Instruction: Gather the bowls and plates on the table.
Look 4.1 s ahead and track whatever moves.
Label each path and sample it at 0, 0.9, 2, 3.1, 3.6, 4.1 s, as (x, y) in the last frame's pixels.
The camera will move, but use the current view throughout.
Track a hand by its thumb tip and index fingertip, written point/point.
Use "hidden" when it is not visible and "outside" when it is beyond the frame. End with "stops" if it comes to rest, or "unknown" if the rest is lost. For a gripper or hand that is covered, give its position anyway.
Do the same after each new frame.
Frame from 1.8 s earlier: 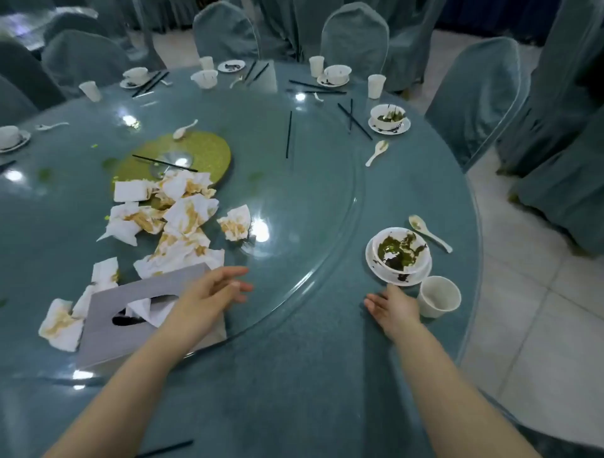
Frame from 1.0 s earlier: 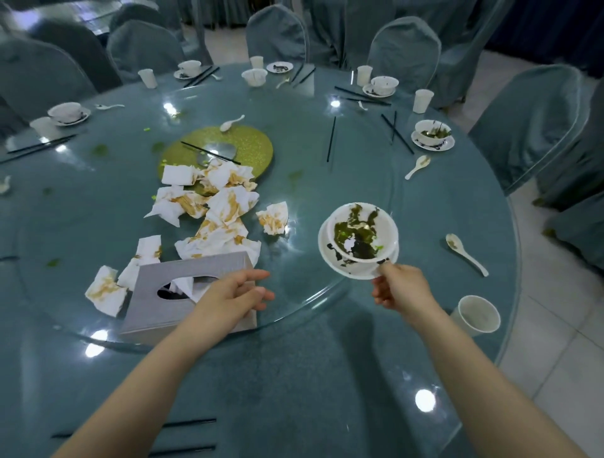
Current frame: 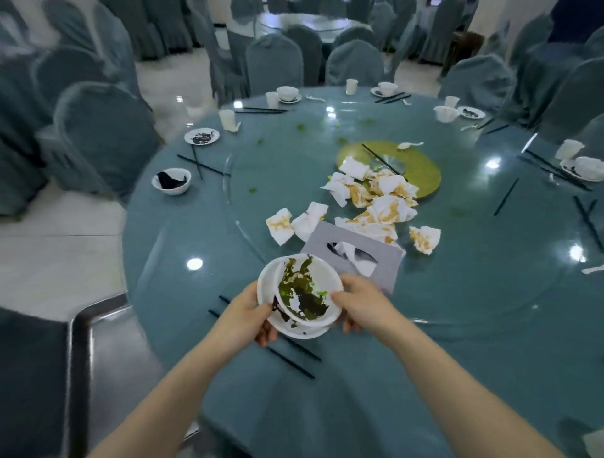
white bowl with green leftovers: (308, 289) outside outside (37, 159) (143, 169) (174, 183)
white plate with dark and green leftovers: (293, 310) outside outside outside (63, 101) (122, 106)
left hand: (272, 306)/(285, 293) outside outside outside (62, 99)/(72, 97) (119, 106)/(127, 108)
right hand: (333, 294)/(323, 290) outside outside (33, 172)/(32, 169) (134, 180)/(141, 184) (168, 189)/(178, 200)

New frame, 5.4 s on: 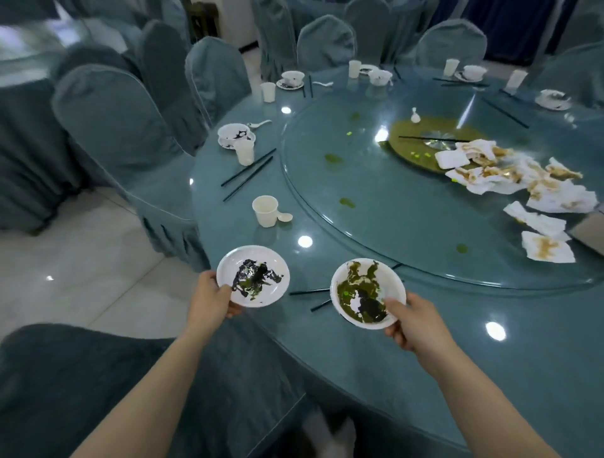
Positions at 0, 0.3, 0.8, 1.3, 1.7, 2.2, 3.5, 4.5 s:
white bowl with green leftovers: (367, 293) (265, 284) outside outside outside outside (234, 127) (260, 123)
white plate with dark and green leftovers: (253, 276) (124, 308) outside outside outside outside (174, 84) (230, 132)
left hand: (222, 289)/(221, 278) (66, 334)/(59, 311) outside outside outside outside (159, 81)/(163, 79) (220, 125)/(225, 123)
right hand: (388, 298)/(381, 300) (285, 290)/(280, 300) outside outside outside outside (232, 128)/(240, 134) (262, 126)/(267, 125)

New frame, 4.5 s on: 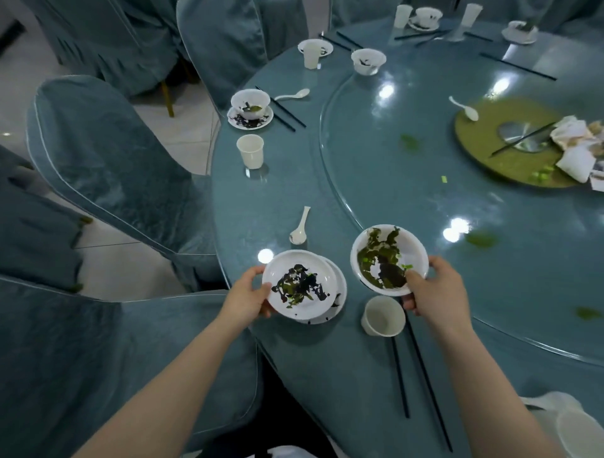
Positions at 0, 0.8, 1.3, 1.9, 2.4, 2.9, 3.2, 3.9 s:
white bowl with green leftovers: (389, 260) (336, 265) (4, 391) outside outside outside outside (29, 129)
white plate with dark and green leftovers: (299, 284) (237, 281) outside hidden outside outside outside (9, 13)
left hand: (268, 282)/(271, 271) (200, 296)/(204, 286) outside unknown
right hand: (412, 271)/(413, 260) (361, 261)/(354, 257) (39, 375)/(17, 381) outside outside outside outside (18, 138)/(26, 139)

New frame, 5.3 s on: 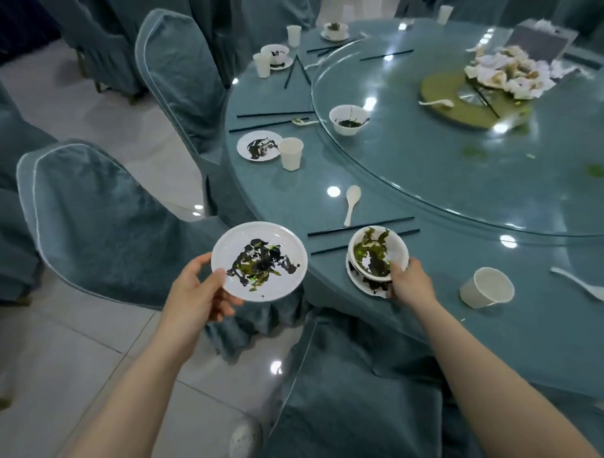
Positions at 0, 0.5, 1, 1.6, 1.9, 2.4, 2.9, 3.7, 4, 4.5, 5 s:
white bowl with green leftovers: (378, 252) (435, 287) (453, 325) (429, 300) (343, 260) (200, 213) (232, 150) (351, 107) (352, 114) (343, 116) (254, 89)
white plate with dark and green leftovers: (259, 261) (328, 259) (381, 269) (338, 241) (242, 199) (5, 117) (48, 87) (256, 130) (261, 147) (254, 142) (151, 89)
white bowl with dark residue: (348, 119) (348, 119) (348, 119) (348, 119) (348, 119) (348, 119) (348, 119) (348, 119) (341, 121) (327, 123) hidden
left hand: (220, 268)/(222, 253) (297, 258)/(301, 246) (355, 266)/(358, 253) (305, 250)/(306, 231) (206, 212)/(205, 190) outside (6, 99)/(3, 78) (237, 132)/(238, 123) (242, 147)/(248, 140) (230, 144)/(233, 140) (119, 103)/(120, 91)
right hand: (395, 262)/(399, 264) (454, 298)/(447, 292) (473, 340)/(464, 337) (449, 315)/(442, 310) (365, 274)/(361, 267) (216, 228)/(209, 228) (244, 163)/(236, 168) (360, 114)/(354, 116) (362, 116)/(363, 116) (348, 129)/(345, 125) (263, 103)/(258, 104)

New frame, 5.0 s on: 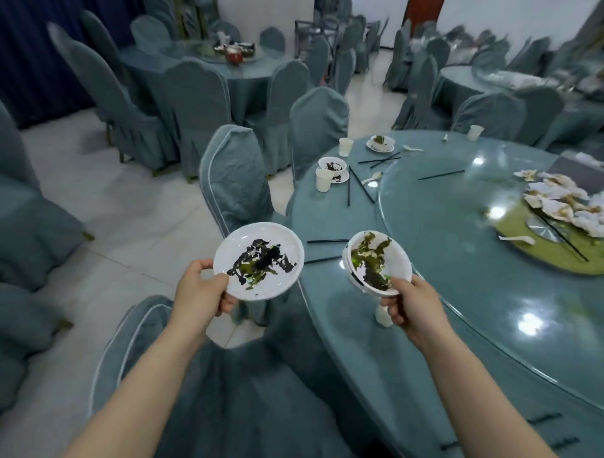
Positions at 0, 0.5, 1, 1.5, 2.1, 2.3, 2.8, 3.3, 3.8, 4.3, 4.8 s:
white bowl with green leftovers: (378, 263) (121, 345) outside (25, 201) (100, 134) (145, 121) (248, 103) (273, 111) (311, 139) (329, 156) (333, 168)
white plate with dark and green leftovers: (259, 261) outside outside outside (3, 122) (69, 95) (198, 63) (257, 58) (304, 77) (327, 82) (336, 92)
left hand: (219, 281)/(221, 264) outside outside outside outside (42, 101)/(47, 94) (181, 65)/(184, 60) (246, 58)/(250, 53) (294, 75)/(301, 72) (320, 80)/(324, 77) (333, 88)/(336, 84)
right hand: (392, 282)/(384, 281) (140, 366)/(131, 370) outside (36, 209)/(35, 214) (103, 140)/(103, 146) (144, 127)/(143, 132) (244, 108)/(244, 113) (266, 115)/(266, 118) (302, 143)/(302, 144) (320, 156)/(321, 161) (323, 167)/(322, 175)

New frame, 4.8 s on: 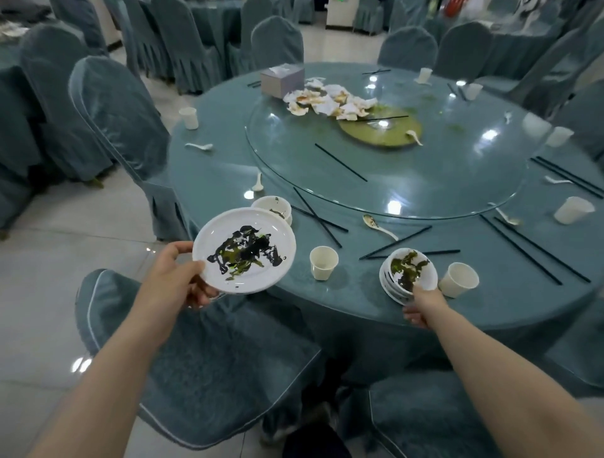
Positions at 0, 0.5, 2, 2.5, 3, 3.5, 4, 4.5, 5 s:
white bowl with green leftovers: (412, 271) (444, 265) (459, 265) (335, 222) (272, 199) (281, 200) (337, 186) (362, 194) (413, 183)
white plate with dark and green leftovers: (243, 249) (333, 236) (362, 218) (212, 198) (164, 200) (202, 209) (269, 220) (272, 211) (317, 181)
white bowl with dark scraps: (394, 282) (419, 270) hidden hidden hidden hidden hidden hidden hidden
white bowl with leafy scraps: (273, 209) (273, 209) (273, 209) (273, 209) (273, 209) (266, 211) (318, 192) (342, 198) hidden
left hand: (195, 265)/(201, 250) (296, 244)/(302, 230) (332, 233)/(333, 217) (185, 225)/(181, 205) (143, 224)/(135, 211) (181, 228)/(175, 217) (253, 228)/(245, 220) (258, 217)/(253, 215) (298, 187)/(298, 179)
right hand: (418, 287)/(418, 292) (450, 287)/(447, 281) (464, 287)/(458, 280) (347, 240)/(341, 239) (288, 205)/(285, 205) (291, 203)/(287, 203) (341, 190)/(340, 190) (367, 199)/(365, 200) (416, 192)/(414, 196)

